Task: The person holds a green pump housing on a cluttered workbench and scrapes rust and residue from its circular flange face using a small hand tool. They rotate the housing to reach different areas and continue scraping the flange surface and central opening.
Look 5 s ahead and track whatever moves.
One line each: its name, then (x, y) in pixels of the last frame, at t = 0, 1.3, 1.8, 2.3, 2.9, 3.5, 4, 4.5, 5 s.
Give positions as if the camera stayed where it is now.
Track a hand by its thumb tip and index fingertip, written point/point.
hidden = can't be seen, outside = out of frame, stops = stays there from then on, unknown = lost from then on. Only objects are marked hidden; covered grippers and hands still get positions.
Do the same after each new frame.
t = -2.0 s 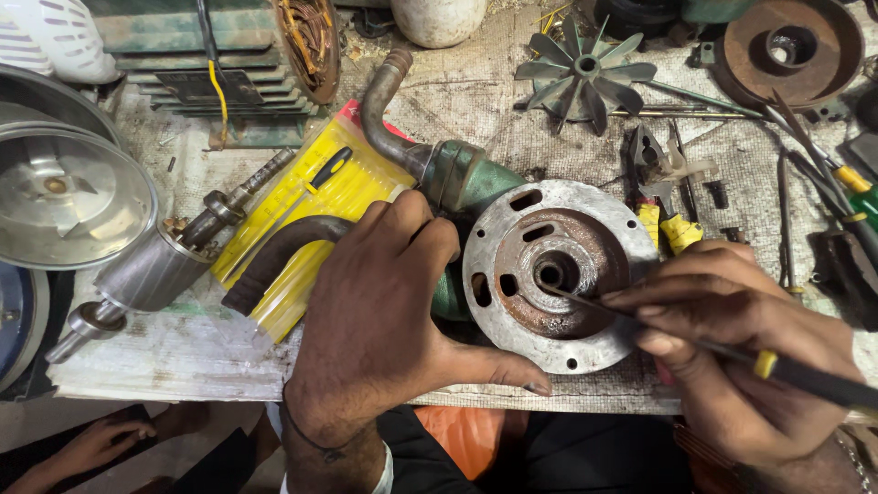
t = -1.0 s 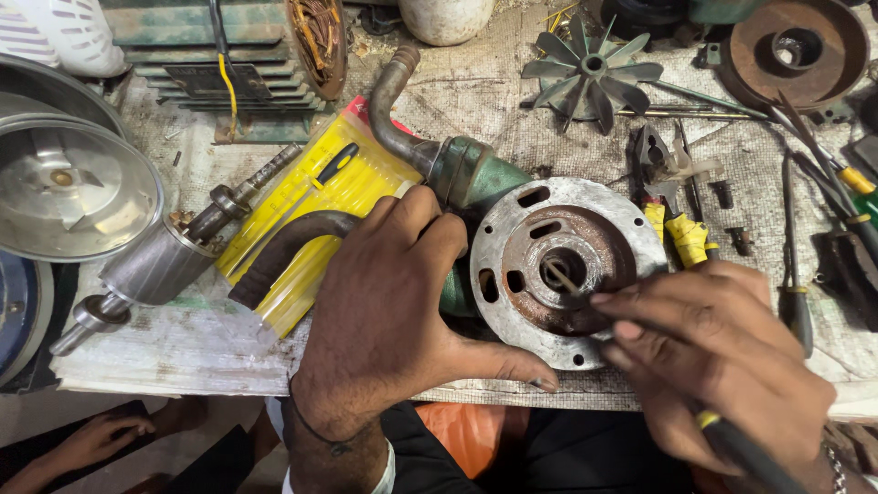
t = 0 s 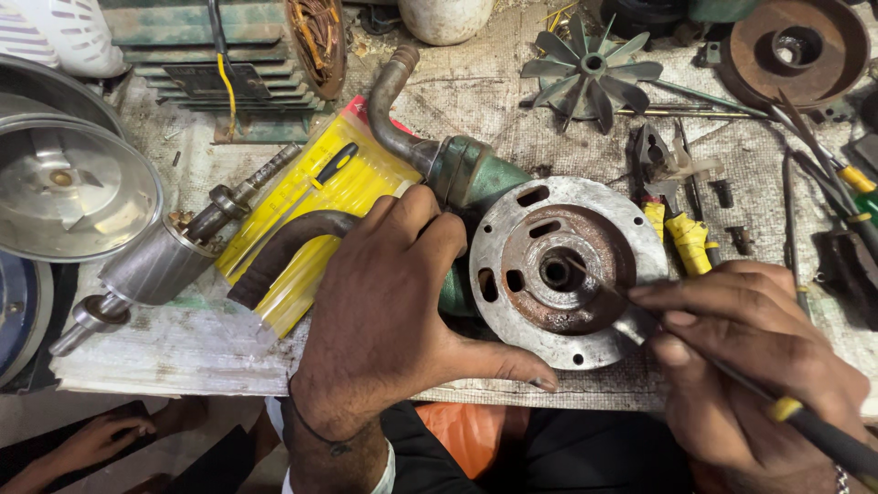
small file with black and yellow handle: (741, 379) (731, 387) (728, 370) (753, 368) (746, 365) (704, 388) (712, 372) (686, 382) (672, 394)
right hand: (654, 326)/(693, 323) (630, 332)/(657, 329) (631, 324)/(658, 325) (650, 325)/(672, 323) (659, 330)/(684, 331) (633, 332)/(656, 331) (604, 306)/(626, 298) (615, 344)/(628, 324) (619, 358)/(615, 326)

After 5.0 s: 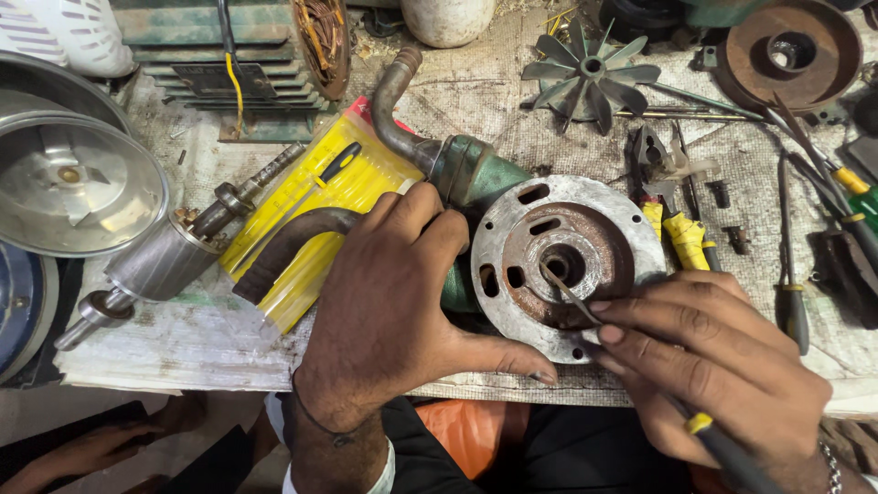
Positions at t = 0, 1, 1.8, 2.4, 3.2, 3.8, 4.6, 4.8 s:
green pump housing with two bent pipes: (508, 240) (504, 230) (500, 196) (496, 218) (456, 214) (435, 223) (406, 208) (396, 203)
small file with black and yellow handle: (669, 391) (678, 251) (660, 244) (647, 271) (644, 354) (561, 338) (537, 350) (539, 344)
left hand: (541, 384)/(447, 254) (466, 295)/(372, 311) (433, 220)/(397, 199) (409, 253)/(382, 171) (403, 236)/(371, 199) (380, 244)/(353, 224) (301, 240)/(297, 226) (291, 234)/(287, 224)
right hand: (618, 357)/(614, 324) (630, 251)/(652, 202) (591, 268)/(614, 208) (577, 294)/(609, 222) (602, 321)/(604, 281) (532, 322)/(526, 293) (509, 337)/(488, 286) (511, 329)/(491, 284)

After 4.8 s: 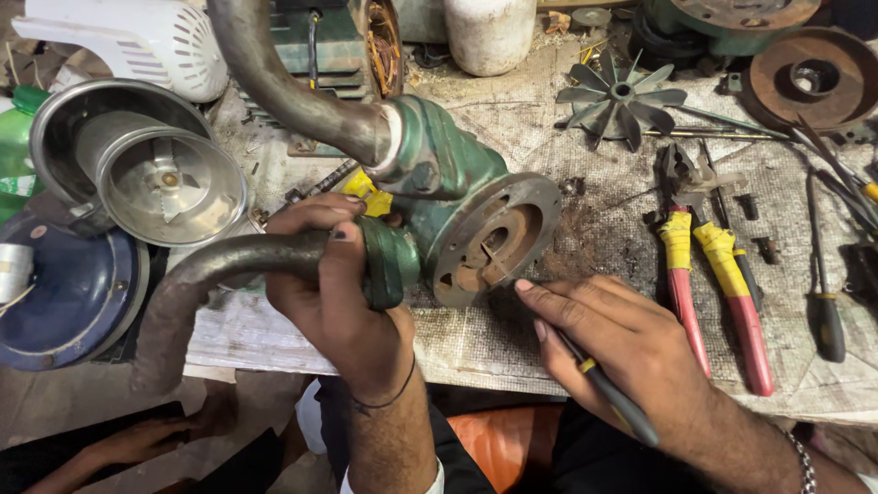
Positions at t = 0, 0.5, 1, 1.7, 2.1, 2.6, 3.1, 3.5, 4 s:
small file with black and yellow handle: (571, 347) (568, 337) (583, 313) (562, 324) (571, 315) (552, 321) (565, 321) (605, 312) (569, 296)
left hand: (349, 233)/(346, 224) (332, 227)/(323, 214) (337, 228)/(333, 213) (345, 230)/(340, 221) (358, 228)/(348, 216) (357, 224)/(342, 211) (353, 227)/(343, 213) (344, 225)/(333, 212) (357, 237)/(351, 223)
right hand: (543, 334)/(524, 288) (543, 330)/(529, 284) (550, 300)/(525, 275) (539, 308)/(515, 273) (538, 300)/(512, 263) (532, 304)/(507, 264) (543, 302)/(519, 268) (567, 295)/(536, 268) (535, 282)/(537, 272)

